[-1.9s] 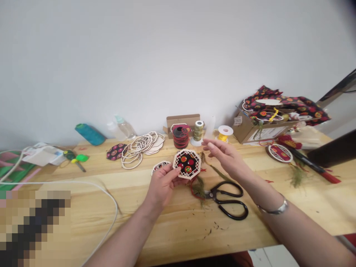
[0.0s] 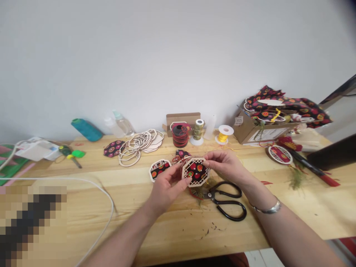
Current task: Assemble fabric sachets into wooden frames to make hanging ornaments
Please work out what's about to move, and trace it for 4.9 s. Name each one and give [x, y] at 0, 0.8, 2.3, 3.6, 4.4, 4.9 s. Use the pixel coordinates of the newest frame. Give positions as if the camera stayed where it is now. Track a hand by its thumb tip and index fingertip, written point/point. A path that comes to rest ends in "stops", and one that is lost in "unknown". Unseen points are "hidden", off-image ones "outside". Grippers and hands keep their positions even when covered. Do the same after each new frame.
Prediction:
octagonal wooden lattice frame with fabric sachet: [195, 172] [192, 167] [188, 166] [186, 166] [194, 175] [196, 177]
red cord loop: [265, 182] [265, 182] [265, 182] [264, 183] [203, 145] [204, 150]
left hand: [192, 179]/[190, 162] [190, 176]/[189, 164] [187, 171]/[182, 156] [184, 169]/[178, 156] [190, 178]/[189, 162] [192, 181]/[191, 165]
right hand: [203, 163]/[201, 163] [201, 162]/[199, 160] [196, 162]/[197, 164] [268, 178]/[263, 180] [201, 153]/[202, 157] [201, 157]/[201, 160]

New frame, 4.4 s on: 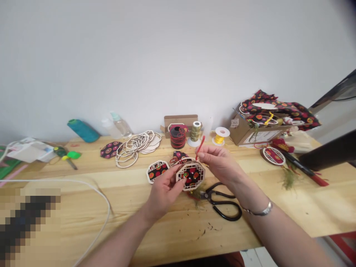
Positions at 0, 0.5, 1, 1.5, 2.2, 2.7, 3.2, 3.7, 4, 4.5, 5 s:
red cord loop: [200, 146] [200, 150] [201, 153] [203, 155] [205, 154] [207, 151] [212, 152] [209, 151] [206, 152] [207, 153] [209, 157]
right hand: [198, 154]/[199, 158] [197, 158]/[198, 160] [196, 161]/[197, 163] [198, 166]/[194, 162] [194, 163]/[194, 166] [198, 160]/[196, 162] [199, 158]/[199, 158] [199, 158]/[197, 160] [197, 159]/[196, 163] [196, 162]/[196, 162] [198, 165]/[196, 163]

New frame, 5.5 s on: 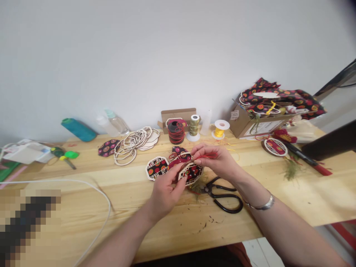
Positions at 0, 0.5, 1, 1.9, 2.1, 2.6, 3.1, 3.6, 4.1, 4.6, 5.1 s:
red cord loop: [205, 156] [203, 157] [202, 157] hidden hidden hidden hidden hidden [206, 165] [204, 166] [202, 168]
left hand: [185, 177]/[187, 163] [185, 177]/[186, 163] [184, 177]/[186, 163] [184, 176]/[183, 161] [184, 176]/[184, 161] [185, 176]/[184, 161] [186, 177]/[184, 162] [187, 179]/[189, 169] [194, 184]/[189, 161] [190, 179]/[189, 161] [188, 178]/[188, 161]
right hand: [193, 162]/[193, 161] [193, 161]/[194, 162] [194, 162]/[192, 159] [195, 157]/[193, 158] [195, 159]/[194, 158] [194, 165]/[191, 158] [193, 163]/[192, 158] [192, 166]/[190, 163] [190, 170]/[188, 168] [189, 169]/[185, 167] [194, 165]/[187, 164]

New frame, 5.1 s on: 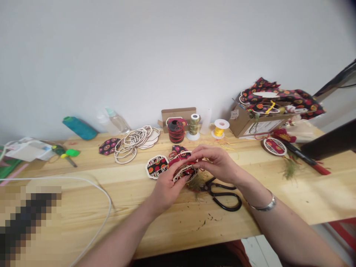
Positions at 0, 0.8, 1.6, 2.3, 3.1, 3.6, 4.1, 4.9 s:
right hand: [194, 163]/[186, 162] [193, 163]/[194, 167] [195, 153]/[196, 157] [195, 155]/[196, 159] [196, 161]/[194, 156] [195, 163]/[191, 159] [195, 163]/[193, 166] [195, 164]/[192, 169]

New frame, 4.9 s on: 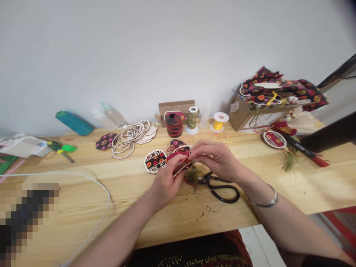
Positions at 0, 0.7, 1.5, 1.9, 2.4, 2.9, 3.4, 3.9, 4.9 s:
translucent white glue bottle: [205, 114] [205, 114] [205, 114] [205, 114] [204, 115] [227, 110] [216, 130] [237, 92] [205, 128]
left hand: [184, 170]/[187, 157] [183, 169]/[187, 160] [183, 170]/[187, 161] [180, 168]/[184, 159] [179, 167]/[182, 158] [179, 167]/[182, 157] [179, 167]/[181, 157] stops
right hand: [192, 158]/[189, 163] [192, 157]/[189, 162] [192, 161]/[189, 164] [208, 126]/[204, 121] [200, 115]/[205, 115] [225, 110]/[223, 102] [223, 138]/[225, 109] [235, 139]/[236, 68] [231, 95]/[206, 125]

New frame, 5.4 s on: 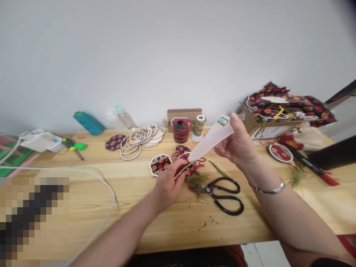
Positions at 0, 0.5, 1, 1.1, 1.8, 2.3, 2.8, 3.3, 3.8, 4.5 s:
red cord loop: [199, 161] [201, 159] [203, 160] [204, 162] [204, 165] [204, 167] [198, 161] stops
translucent white glue bottle: [211, 139] [210, 140] [212, 142] [212, 143] [214, 146] [211, 146] [219, 133] [242, 125] [215, 127] [212, 127]
left hand: [184, 172]/[187, 161] [184, 172]/[184, 159] [185, 173]/[188, 160] [186, 174]/[190, 161] [188, 176]/[194, 166] [188, 176]/[192, 165] [187, 172]/[187, 159] [187, 170]/[185, 158] [187, 171]/[186, 158] [188, 174]/[187, 161]
right hand: [233, 112]/[212, 138] [228, 114]/[214, 140] [229, 118]/[216, 142] [230, 119]/[215, 141] [225, 134]/[219, 147] [218, 122]/[212, 138] [243, 109]/[219, 123] [252, 120]/[244, 118] [209, 134]/[213, 126] [208, 144]/[203, 144]

